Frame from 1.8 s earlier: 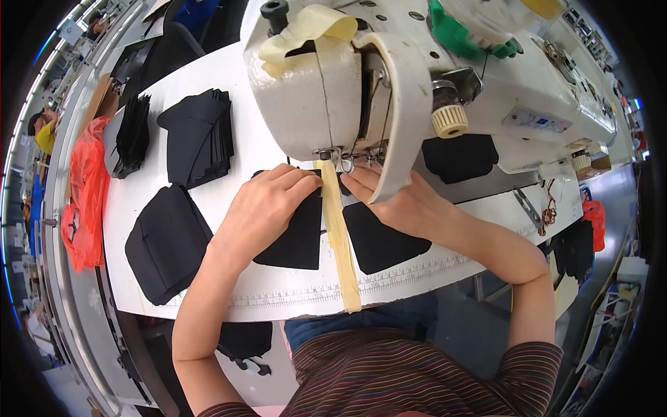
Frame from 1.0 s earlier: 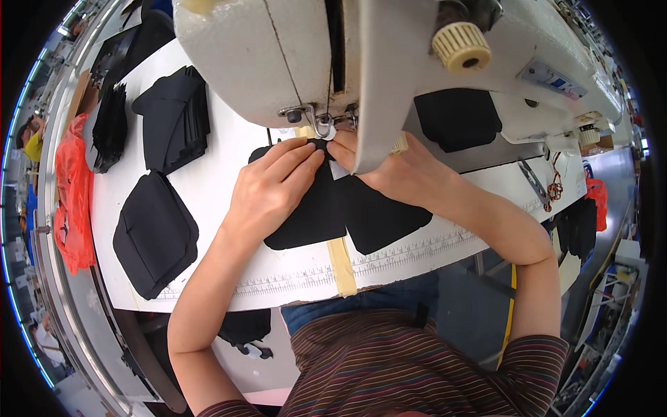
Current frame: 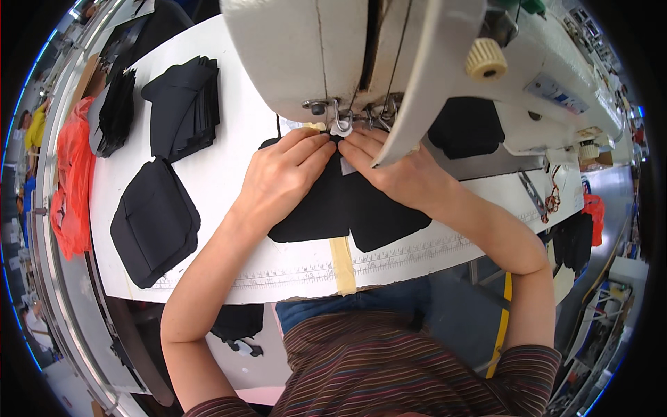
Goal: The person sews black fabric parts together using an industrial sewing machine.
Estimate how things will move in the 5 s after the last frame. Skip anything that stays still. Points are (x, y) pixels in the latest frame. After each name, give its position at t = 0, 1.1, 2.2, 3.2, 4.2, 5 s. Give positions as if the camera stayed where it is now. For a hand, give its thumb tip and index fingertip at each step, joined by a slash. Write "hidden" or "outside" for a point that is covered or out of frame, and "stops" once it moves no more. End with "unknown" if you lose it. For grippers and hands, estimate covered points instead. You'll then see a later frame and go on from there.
black fabric panel: (316, 210) (311, 208) (312, 209) (307, 206) (295, 187) (293, 191)
black fabric panel: (384, 215) (384, 215) (384, 215) (384, 215) (391, 179) (371, 169)
narrow black fabric strip: (295, 146) (299, 149) (290, 146) (283, 134) hidden (290, 131)
narrow black fabric strip: (344, 143) (350, 152) (350, 149) hidden (411, 133) (411, 133)
left hand: (316, 161)/(326, 145) (317, 163)/(322, 153) (317, 166)/(326, 152) (309, 164)/(323, 149) (284, 142)/(277, 122) (257, 248)/(312, 205)
right hand: (358, 161)/(348, 148) (361, 170)/(351, 160) (361, 165)/(358, 160) (362, 162)/(350, 150) (367, 190)/(351, 165) (359, 169)/(351, 153)

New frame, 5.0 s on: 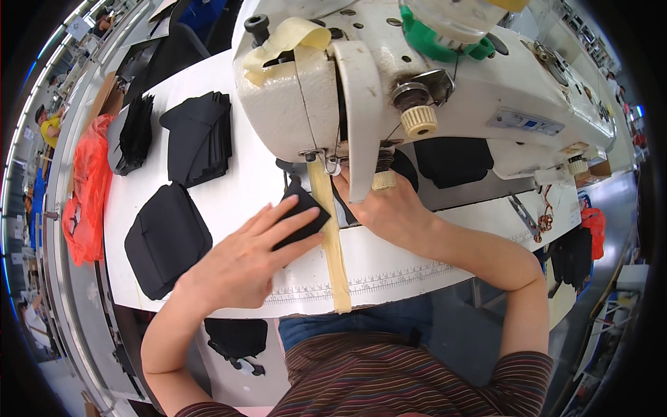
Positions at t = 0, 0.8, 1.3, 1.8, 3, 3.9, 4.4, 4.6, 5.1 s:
black fabric panel: (297, 217) (306, 186) (310, 192) (314, 187) (310, 184) (312, 182) (308, 177) stops
black fabric panel: (365, 198) (361, 202) (360, 203) (360, 195) (357, 192) (368, 188) (365, 184) (364, 182) (371, 179)
left hand: (264, 266)/(313, 230) (305, 211)/(321, 180) (317, 203)/(329, 177) (321, 199)/(330, 176) (319, 206)/(331, 178) (317, 221)/(334, 201) (320, 207)/(332, 190) (319, 212)/(329, 198) (320, 219)/(336, 209)
right hand: (357, 198)/(349, 183) (359, 198)/(347, 181) (360, 197)/(354, 188) (360, 192)/(350, 178) (359, 193)/(348, 179) (365, 208)/(362, 204) (363, 202)/(354, 190) (368, 215)/(356, 207) (368, 214)/(355, 207)

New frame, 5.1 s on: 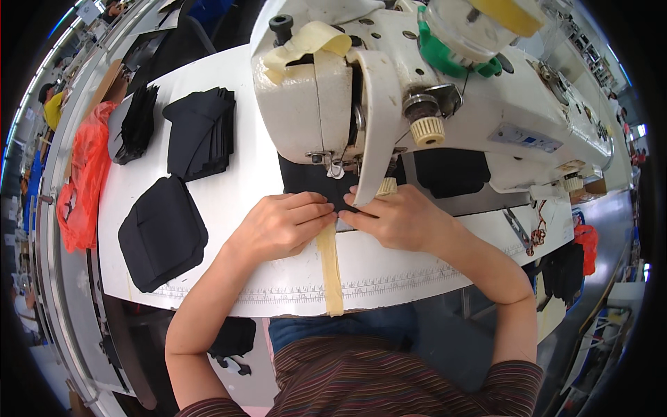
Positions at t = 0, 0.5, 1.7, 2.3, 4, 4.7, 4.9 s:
black fabric panel: (308, 179) (292, 164) hidden hidden hidden hidden hidden
black fabric panel: (370, 186) (383, 169) (369, 158) hidden hidden hidden hidden
black fabric panel: hidden hidden hidden (140, 213) (297, 241) stops
black fabric panel: hidden hidden (439, 175) (451, 163) (376, 242) stops
narrow black fabric strip: hidden hidden hidden hidden (354, 200) (353, 191) (346, 187)
left hand: (316, 222)/(333, 212) (311, 206)/(330, 193) (256, 110)/(257, 100) (109, 212)/(108, 215) (282, 193)/(270, 182) (304, 197)/(314, 181) (313, 199)/(319, 184)
right hand: (363, 220)/(351, 212) (361, 202)/(346, 191) (460, 184)/(456, 172) (471, 176)/(459, 160) (371, 207)/(362, 190) (355, 198)/(340, 183) (355, 196)/(341, 184)

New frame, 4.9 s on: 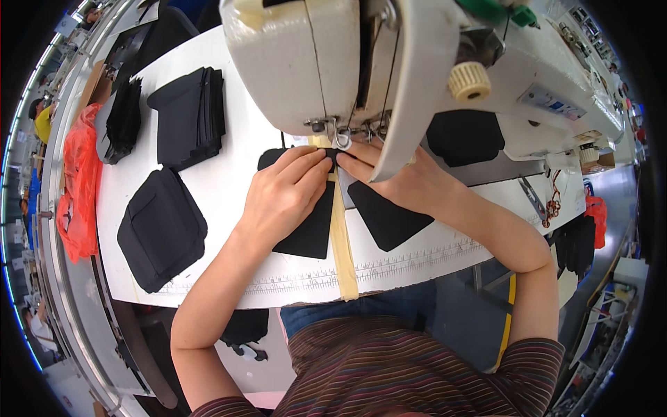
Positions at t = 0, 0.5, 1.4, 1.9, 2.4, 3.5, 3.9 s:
black fabric panel: (389, 216) (389, 216) (389, 216) (389, 216) (389, 216) (377, 189) (372, 186)
narrow black fabric strip: (295, 160) (297, 158) (294, 155) (295, 157) (298, 154) (287, 138) hidden
narrow black fabric strip: (352, 160) (349, 161) (346, 154) (378, 151) (388, 146) (415, 143) (415, 143)
left hand: (317, 175)/(323, 158) (319, 175)/(329, 153) (322, 169)/(330, 152) (315, 176)/(329, 162) (319, 182)/(335, 161) (300, 159)/(311, 149) (287, 149)/(275, 129)
right hand: (363, 169)/(347, 156) (359, 168)/(360, 164) (363, 168)/(354, 157) (365, 174)/(358, 167) (366, 174)/(360, 167) (391, 198)/(369, 176) (370, 193)/(353, 168)

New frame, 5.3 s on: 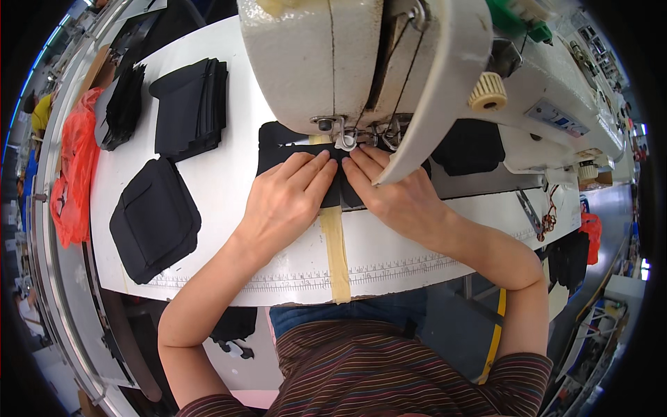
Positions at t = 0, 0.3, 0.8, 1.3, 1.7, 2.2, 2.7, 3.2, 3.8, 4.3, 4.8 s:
black fabric panel: (298, 171) (299, 174) (300, 171) (303, 168) (304, 162) (302, 156) (299, 153) (278, 128) hidden hidden hidden
black fabric panel: (370, 183) (368, 184) (372, 179) (379, 176) (379, 169) (379, 163) (381, 155) (392, 144) (389, 127) (369, 129) hidden
narrow black fabric strip: (286, 133) (286, 133) (286, 133) (290, 131) (284, 130) (279, 131) (272, 120) (267, 90) hidden hidden hidden
narrow black fabric strip: (419, 160) (419, 160) (419, 160) (412, 140) (413, 136) hidden hidden hidden hidden hidden hidden
black fabric panel: hidden hidden hidden hidden hidden hidden hidden hidden (152, 222) (152, 222) (138, 213)
black fabric panel: hidden hidden hidden hidden hidden hidden hidden hidden (459, 143) (448, 148) (398, 235)
left hand: (308, 198)/(333, 157) (316, 188)/(335, 158) (319, 178)/(332, 155) (317, 191)/(328, 172) (320, 194)/(338, 176) (320, 193)/(333, 180) (314, 199)/(334, 185) (308, 176)/(330, 159) (293, 157)/(311, 144) (262, 95)/(262, 80) (102, 221)/(85, 215)
right hand: (366, 181)/(354, 162) (368, 182)/(356, 162) (365, 177)/(354, 156) (373, 195)/(356, 180) (370, 191)/(361, 179) (376, 193)/(359, 184) (369, 194)/(355, 189) (369, 169)/(354, 157) (470, 163)/(467, 141) (477, 152)/(466, 140) (405, 262)/(405, 253)

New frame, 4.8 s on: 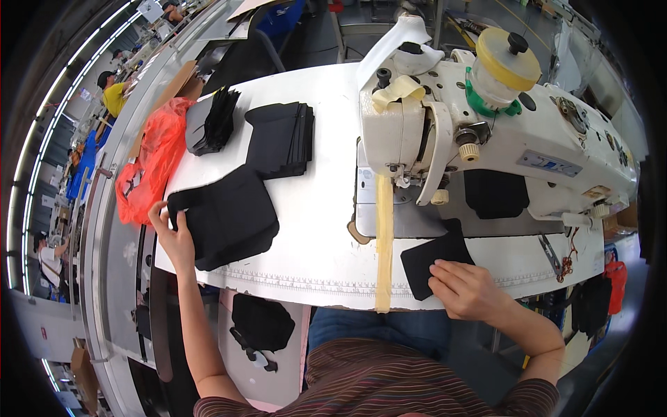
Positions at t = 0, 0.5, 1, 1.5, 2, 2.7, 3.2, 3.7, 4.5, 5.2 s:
black fabric panel: (219, 211) (253, 218) (302, 228) (369, 239) stops
black fabric panel: (435, 266) (423, 241) stops
narrow black fabric strip: hidden (281, 156) (291, 138) (349, 189) (338, 189) (364, 194) (364, 192) (364, 190) (365, 191) (359, 181)
narrow black fabric strip: (452, 229) (437, 216) (438, 200) (435, 197) (403, 201) (405, 200) (405, 199) (405, 196) (431, 194) hidden
left hand: (182, 208)/(167, 198) (284, 169)/(284, 145) (280, 144)/(281, 145) (359, 222)/(360, 206) (347, 205)/(357, 188) (377, 211)/(388, 198) (381, 209)/(390, 194) (381, 206)/(390, 192) (378, 213)/(392, 203) (377, 208)/(388, 196)
right hand: (437, 288)/(438, 279) (441, 231)/(439, 204) (441, 221)/(430, 203) (434, 215)/(430, 206) (414, 215)/(406, 201) (411, 212)/(405, 200) (412, 214)/(410, 205) (413, 210)/(405, 198) (415, 217)/(409, 207) (414, 207)/(407, 202)

